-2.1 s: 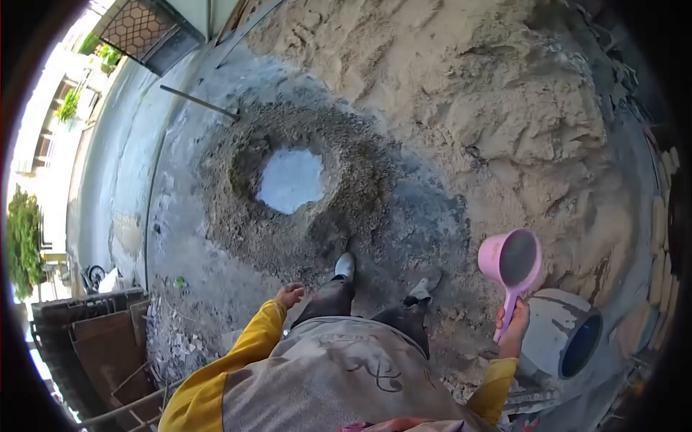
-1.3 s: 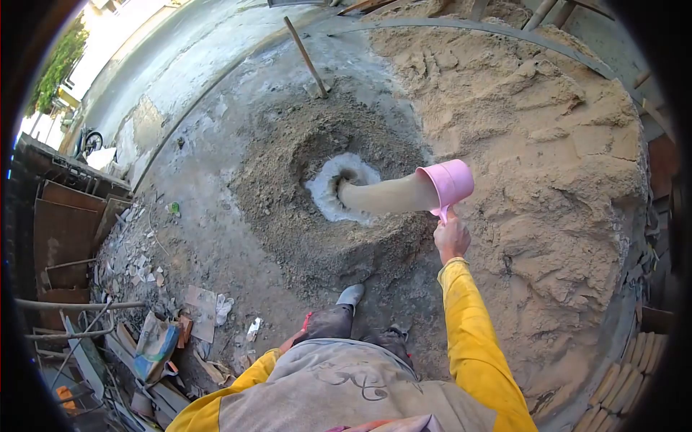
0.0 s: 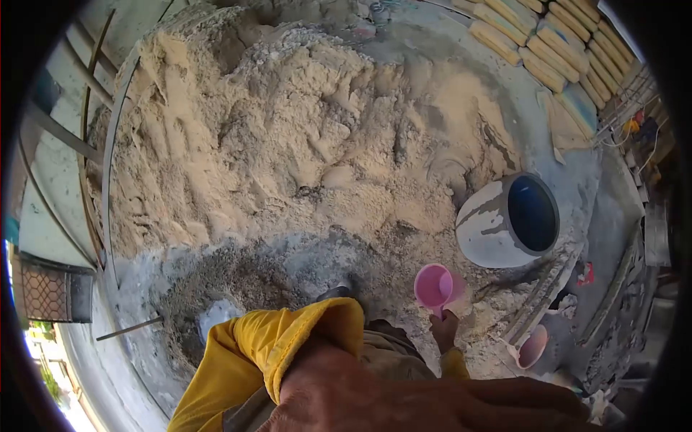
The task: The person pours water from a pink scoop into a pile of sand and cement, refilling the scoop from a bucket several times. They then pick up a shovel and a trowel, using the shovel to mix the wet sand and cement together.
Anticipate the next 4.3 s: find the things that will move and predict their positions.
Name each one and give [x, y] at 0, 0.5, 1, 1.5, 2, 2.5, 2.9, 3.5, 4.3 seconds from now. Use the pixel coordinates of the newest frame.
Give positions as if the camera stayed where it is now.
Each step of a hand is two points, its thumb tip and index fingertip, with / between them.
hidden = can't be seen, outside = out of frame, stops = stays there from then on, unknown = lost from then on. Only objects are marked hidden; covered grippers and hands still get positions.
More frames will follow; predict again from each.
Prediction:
pink plastic scoop: [438, 287] [550, 205] [511, 223] [495, 238] [498, 217] [535, 209] [554, 198] [362, 265] [183, 323]
left hand: outside [508, 74]/[524, 71] [517, 185]/[512, 173] [515, 183]/[511, 174] [516, 182]/[511, 174] [424, 185]/[423, 182] [267, 293]/[266, 291] [307, 381]/[312, 375] [302, 426]/[309, 419]
right hand: [433, 317]/[436, 317] [539, 224]/[533, 230] [507, 226]/[507, 233] [483, 249]/[484, 253] [501, 224]/[499, 227] [545, 226]/[538, 231] [560, 229]/[551, 229] [393, 288]/[389, 295] [205, 339]/[206, 334]

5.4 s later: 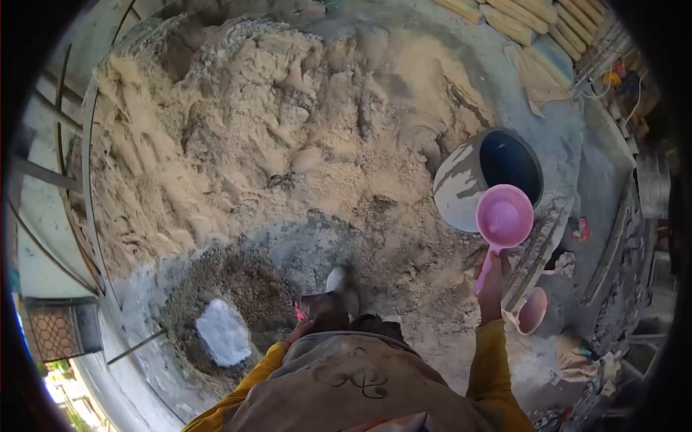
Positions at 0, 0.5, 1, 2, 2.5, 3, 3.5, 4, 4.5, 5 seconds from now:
pink plastic scoop: [504, 218] [503, 168] [484, 200] [506, 162] [508, 169] [292, 244] [183, 311] [122, 327] [277, 241] [539, 203]
left hand: [312, 322]/[317, 321] [482, 149]/[475, 138] [484, 142]/[481, 133] [463, 148]/[457, 140] [314, 331]/[317, 330] [284, 375]/[292, 372] [279, 399]/[288, 392] [291, 398]/[285, 388] [285, 371]/[287, 370] [365, 258]/[363, 251]
right hand: [490, 251]/[486, 254] [505, 180]/[502, 187] [478, 196]/[481, 199] [525, 177]/[519, 184] [528, 197]/[522, 204] [323, 257]/[324, 264] [201, 318]/[202, 314] [144, 324]/[142, 325] [294, 265]/[298, 266] [529, 228]/[525, 230]

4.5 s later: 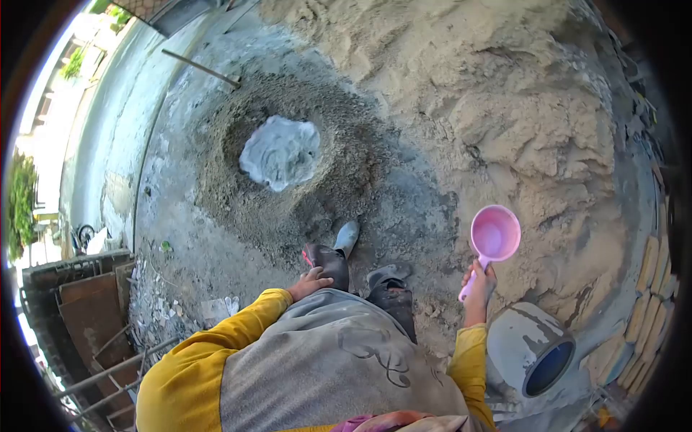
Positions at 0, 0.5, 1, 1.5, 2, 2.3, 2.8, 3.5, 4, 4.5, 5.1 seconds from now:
pink plastic scoop: [494, 234] [544, 405] [531, 354] [533, 347] [535, 341] [553, 355] [561, 386] [461, 287] [319, 141] [281, 60] [546, 363]
left hand: [330, 279]/[320, 269] [490, 309]/[489, 300] [570, 346]/[576, 338] [569, 345]/[572, 337] [571, 344]/[574, 337] [572, 337]/[575, 328] [382, 236]/[381, 233] [279, 303]/[283, 303] [271, 339]/[275, 338] [285, 336]/[283, 333] [318, 279]/[317, 274]
right hand: [478, 260]/[478, 263] [529, 408]/[526, 405] [525, 356]/[524, 358] [500, 338]/[496, 339] [532, 349]/[526, 348] [546, 373]/[541, 371] [544, 405]/[540, 401] [444, 317]/[445, 319] [328, 186]/[335, 177] [311, 138]/[316, 134] [521, 371]/[519, 371]

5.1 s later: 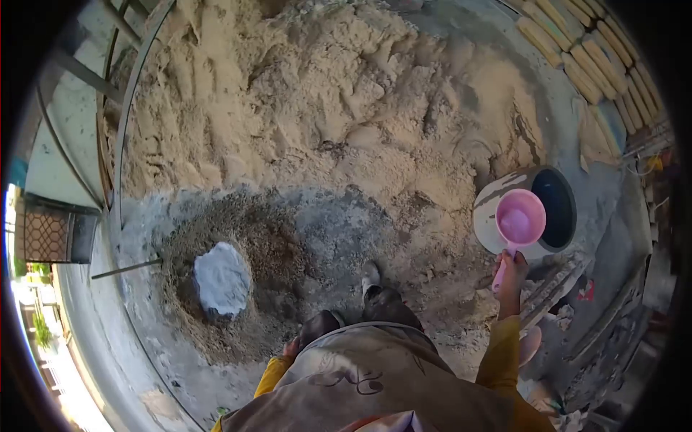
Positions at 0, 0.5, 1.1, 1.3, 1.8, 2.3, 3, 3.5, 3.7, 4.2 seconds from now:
pink plastic scoop: [520, 219] [560, 213] [572, 193] [593, 217] [575, 205] [542, 208] [510, 211] [525, 194] [543, 192] [562, 193]
left hand: [300, 340]/[300, 338] [316, 259]/[320, 264] [304, 249]/[303, 240] [314, 245]/[315, 236] [492, 170]/[488, 169] [544, 171]/[540, 163] [544, 169]/[540, 164] [544, 169]/[539, 160] [541, 168]/[536, 160] [335, 242]/[333, 242]
right hand: [504, 250]/[503, 253] [559, 219]/[558, 222] [563, 212]/[560, 217] [573, 234]/[569, 239] [572, 226]/[568, 229] [518, 216]/[521, 220] [503, 209]/[503, 210] [532, 204]/[526, 208] [553, 211]/[546, 214] [564, 224]/[558, 221]

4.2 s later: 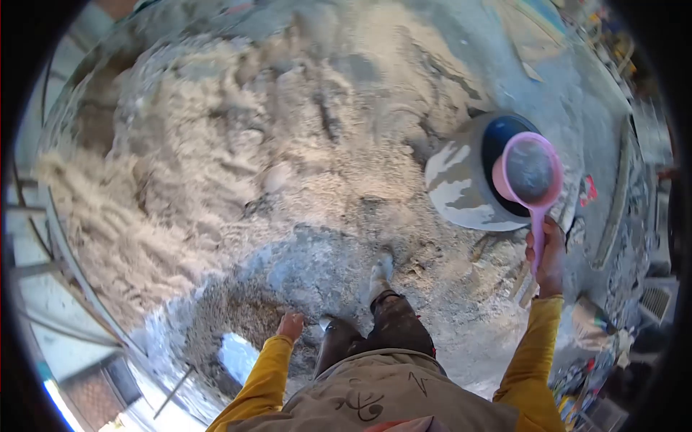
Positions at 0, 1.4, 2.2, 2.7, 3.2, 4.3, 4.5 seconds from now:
pink plastic scoop: [528, 173] [162, 407] [413, 344] [559, 323] [544, 293] [543, 301] [543, 301]
left hand: [301, 320]/[300, 318] [361, 404]/[360, 398] [313, 393]/[313, 383] [335, 396]/[337, 386] [356, 402]/[346, 395] outside outside
right hand: [542, 222]/[532, 216] [179, 393]/[176, 394] [410, 374]/[412, 372] [548, 328]/[546, 330] [533, 306]/[530, 308] [409, 382]/[410, 378] [387, 398]/[386, 393]

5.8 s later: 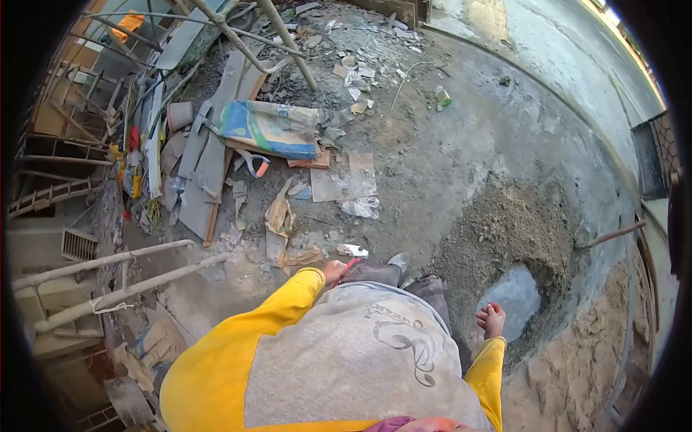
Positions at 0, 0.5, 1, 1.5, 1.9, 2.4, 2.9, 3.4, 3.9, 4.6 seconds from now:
shovel with orange grip: [222, 136] [222, 136] [222, 136] [222, 136] [222, 136] [219, 137] [178, 132] [158, 123] [143, 130] [281, 125]
left hand: [347, 267]/[345, 275] [360, 244]/[361, 247] [357, 237]/[360, 241] [317, 229]/[325, 233] [277, 177]/[285, 181] [253, 182]/[268, 177] [165, 163]/[171, 157] [118, 155]/[128, 155] [56, 107]/[59, 106] [170, 38]/[185, 37]
right hand: [488, 306]/[488, 304] [483, 225]/[482, 225] [471, 154]/[469, 155] [382, 114]/[383, 114] [215, 25]/[230, 14] [223, 24]/[230, 22] [223, 25]/[228, 26] [222, 28]/[227, 30] [347, 110]/[349, 105] [404, 157]/[404, 160]

